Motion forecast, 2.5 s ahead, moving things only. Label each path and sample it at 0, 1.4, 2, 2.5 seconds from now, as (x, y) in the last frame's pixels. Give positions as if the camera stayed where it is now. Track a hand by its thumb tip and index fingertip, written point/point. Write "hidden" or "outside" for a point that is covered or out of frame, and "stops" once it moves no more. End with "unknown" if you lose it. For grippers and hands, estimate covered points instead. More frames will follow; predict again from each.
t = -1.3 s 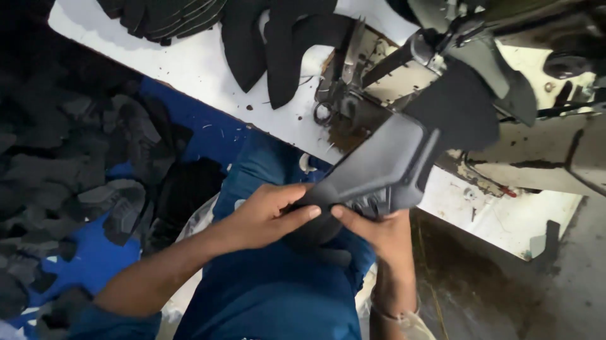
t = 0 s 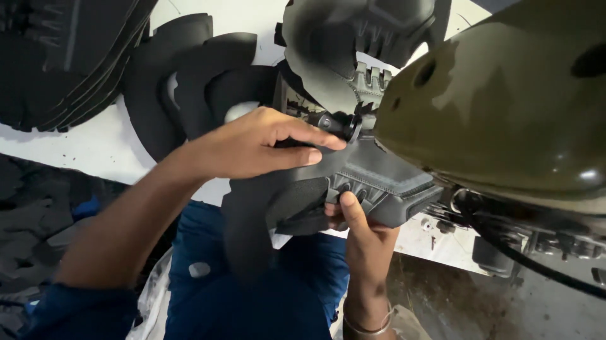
black and grey shoe upper: (346, 181) (351, 124) (368, 105) (368, 105)
black and grey shoe upper: (350, 42) (350, 42) (292, 59) (229, 65)
metal scissors: (257, 159) (257, 159) (273, 156) (294, 154)
left hand: (318, 159)/(341, 145) (337, 162)/(337, 126) (232, 30)/(274, 65) (219, 107)/(195, 88)
right hand: (349, 195)/(344, 193) (424, 180)/(437, 172) (269, 167)/(287, 166) (292, 162)/(280, 160)

